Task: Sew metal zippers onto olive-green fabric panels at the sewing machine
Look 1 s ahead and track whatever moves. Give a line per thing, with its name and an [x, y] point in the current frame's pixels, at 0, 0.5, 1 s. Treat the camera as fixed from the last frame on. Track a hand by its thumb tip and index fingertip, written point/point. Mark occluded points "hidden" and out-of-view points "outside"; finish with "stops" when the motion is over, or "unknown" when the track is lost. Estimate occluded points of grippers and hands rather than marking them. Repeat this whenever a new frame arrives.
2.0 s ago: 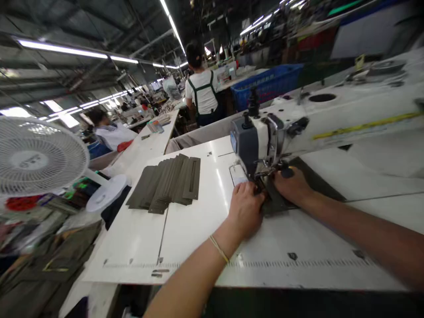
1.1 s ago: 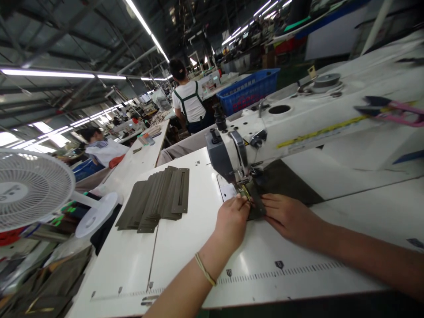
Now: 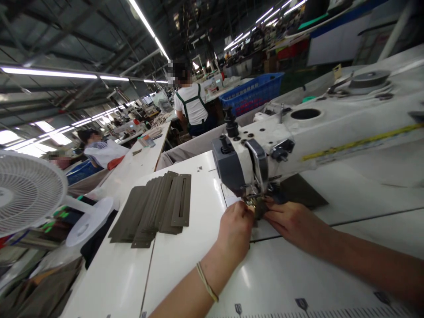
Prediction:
right hand: [268, 211]/[263, 222] [266, 210]/[254, 208] [262, 207]/[255, 208]

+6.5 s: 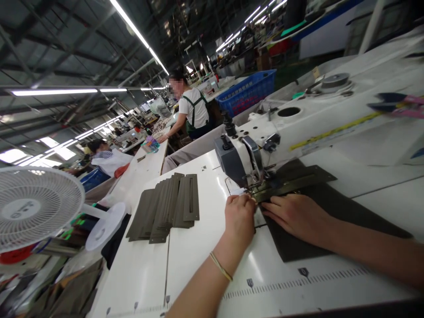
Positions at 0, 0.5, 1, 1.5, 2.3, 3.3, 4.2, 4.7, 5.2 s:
olive-green fabric panel with metal zipper: [311, 205] [310, 206] [312, 205] [308, 202] [295, 218] [305, 232] [305, 203] [312, 227] [310, 232]
left hand: [254, 203]/[256, 203] [254, 203]/[255, 201] [252, 199]/[253, 199] [250, 199]/[252, 203] [250, 208]/[254, 209] [264, 227]/[277, 229] [249, 206]/[257, 207] [257, 216]/[261, 216] [260, 214]/[263, 211]
right hand: [266, 207]/[265, 206] [267, 200]/[257, 194] [264, 195]/[256, 193] [263, 195]/[255, 193] [298, 221]/[282, 204] [316, 205]/[306, 211] unknown

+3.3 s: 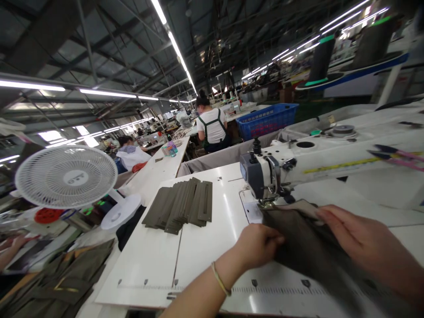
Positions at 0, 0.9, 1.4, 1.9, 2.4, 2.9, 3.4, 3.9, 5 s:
olive-green fabric panel with metal zipper: [311, 243] [315, 223] [320, 249] [317, 250] [323, 247] [314, 244] [317, 240] [313, 233] [312, 226]
left hand: [274, 236]/[285, 240] [261, 217]/[269, 219] [267, 228]/[270, 229] [270, 226]/[273, 225] [267, 228]/[272, 228] [267, 223]/[276, 218] [268, 225]/[276, 220] [272, 230]/[277, 223] [273, 227]/[275, 224]

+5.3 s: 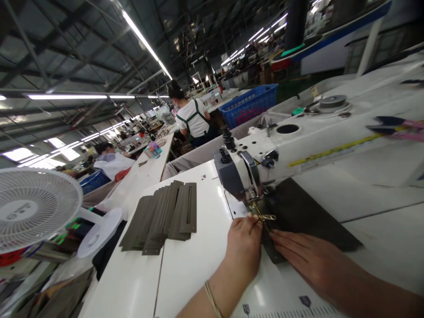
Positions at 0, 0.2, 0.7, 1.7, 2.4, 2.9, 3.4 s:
olive-green fabric panel with metal zipper: [295, 218] [291, 212] [285, 205] [290, 210] [287, 205] [283, 206] [282, 202]
left hand: [259, 227]/[263, 223] [256, 222]/[260, 218] [252, 225]/[257, 220] [260, 233]/[264, 225] [257, 228]/[264, 225] [262, 236]/[260, 226] [260, 227]/[260, 224]
right hand: [293, 252]/[271, 249] [287, 241]/[265, 239] [262, 205]/[267, 212] [276, 243]/[262, 225] [276, 232]/[258, 223] [275, 230]/[261, 221] [276, 221]/[259, 217]

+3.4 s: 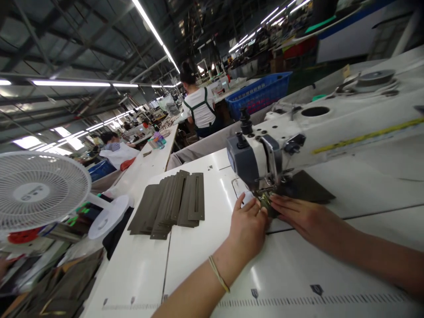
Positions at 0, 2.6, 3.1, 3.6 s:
olive-green fabric panel with metal zipper: [295, 193] [320, 216] [315, 221] [321, 225]
left hand: [270, 217]/[269, 214] [250, 210]/[265, 222] [349, 267]/[356, 246] [258, 213]/[262, 207]

